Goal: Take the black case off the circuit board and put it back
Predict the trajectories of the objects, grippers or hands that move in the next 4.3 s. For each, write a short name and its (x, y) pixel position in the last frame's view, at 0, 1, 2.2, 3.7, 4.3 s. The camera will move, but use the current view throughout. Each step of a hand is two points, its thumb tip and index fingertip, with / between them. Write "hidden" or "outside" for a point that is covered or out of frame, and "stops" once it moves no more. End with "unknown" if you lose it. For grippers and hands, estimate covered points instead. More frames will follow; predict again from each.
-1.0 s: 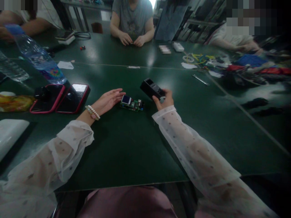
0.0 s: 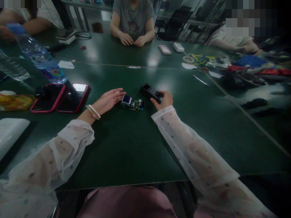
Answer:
black plastic case: (151, 94) (136, 100) (135, 106) (135, 104) (135, 103)
left hand: (120, 92)/(123, 89) (119, 91)/(122, 89) (126, 94)/(128, 94) (126, 94)/(129, 96) (122, 90)/(127, 93)
right hand: (151, 100)/(158, 92) (140, 108)/(143, 97) (138, 112)/(139, 102) (138, 112)/(140, 99) (138, 111)/(140, 99)

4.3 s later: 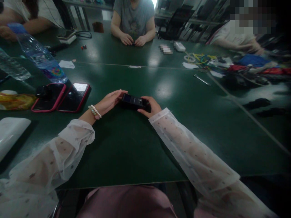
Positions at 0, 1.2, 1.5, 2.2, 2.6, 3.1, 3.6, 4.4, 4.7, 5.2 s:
black plastic case: (135, 102) (135, 102) (135, 102) (136, 102) (136, 101) (138, 101) (149, 89) (149, 95) (149, 95) (144, 91)
left hand: (122, 90)/(128, 92) (122, 88)/(130, 90) (122, 87)/(129, 87) stops
right hand: (138, 111)/(140, 98) (138, 111)/(141, 98) (139, 110)/(141, 98) (138, 110)/(142, 98) (139, 110)/(142, 99) (139, 108)/(143, 98) (148, 100)/(157, 88) (149, 103)/(155, 93) (149, 102)/(155, 93) (146, 102)/(153, 89)

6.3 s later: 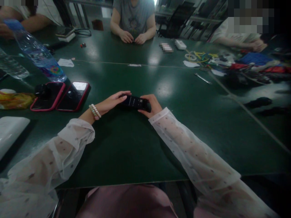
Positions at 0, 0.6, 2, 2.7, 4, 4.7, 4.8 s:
right hand: (139, 110)/(140, 98) (141, 106)/(143, 96) (149, 96)/(149, 97) (149, 97)/(149, 98) (147, 98)/(147, 98) (140, 110)/(144, 99) (140, 109)/(144, 99)

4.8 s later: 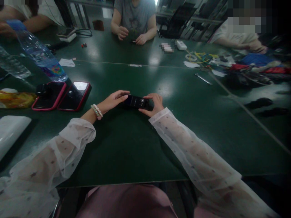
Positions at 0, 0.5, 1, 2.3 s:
black plastic case: (138, 102) (138, 99) (140, 96) (151, 93)
left hand: (128, 96)/(130, 92) (125, 92)/(129, 90) (124, 91)/(129, 90) (126, 96)/(130, 91)
right hand: (140, 109)/(144, 99) (139, 107)/(145, 101) (142, 105)/(147, 93) (151, 100)/(156, 92)

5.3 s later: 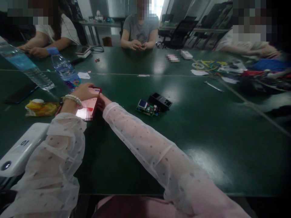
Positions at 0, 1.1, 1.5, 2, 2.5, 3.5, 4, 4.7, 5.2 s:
left hand: (99, 95)/(93, 85) (177, 122)/(180, 132) (200, 131)/(196, 139) (193, 134)/(191, 140) (183, 129)/(183, 134) (183, 136)/(184, 141) (194, 144)/(193, 148) (146, 98)/(149, 97) (142, 116)/(139, 99)
right hand: (98, 92)/(97, 97) (123, 119)/(115, 114) (101, 115)/(92, 111) (105, 103)/(101, 94) (105, 100)/(100, 92) (104, 104)/(98, 103) (106, 106)/(99, 106) (167, 120)/(160, 117) (160, 107)/(170, 96)

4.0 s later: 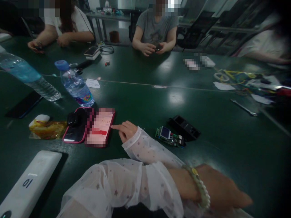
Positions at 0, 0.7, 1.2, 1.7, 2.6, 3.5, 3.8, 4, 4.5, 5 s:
black plastic case: (184, 128) (184, 128) (182, 124) (177, 122) (186, 122) (180, 134) (173, 135) (168, 135) (168, 137) (167, 138)
green circuit board with small screen: (170, 137) (170, 137) (172, 138) (170, 137) (169, 136) (156, 130) (152, 131) hidden hidden hidden
left hand: (240, 206)/(234, 205) (180, 138)/(181, 135) (164, 147)/(160, 124) (163, 142)/(160, 128) (161, 141)/(159, 129) (159, 138)/(158, 122) (160, 143)/(160, 119) (161, 146)/(163, 120) (165, 146)/(163, 124) (162, 133)/(161, 128)
right hand: (120, 129)/(112, 127) (197, 160)/(188, 154) (181, 130)/(194, 119) (178, 129)/(183, 118) (185, 133)/(197, 121) (180, 141)/(192, 127) (174, 142)/(180, 128) (171, 143)/(173, 128) (171, 144)/(174, 130) (172, 143)/(175, 131)

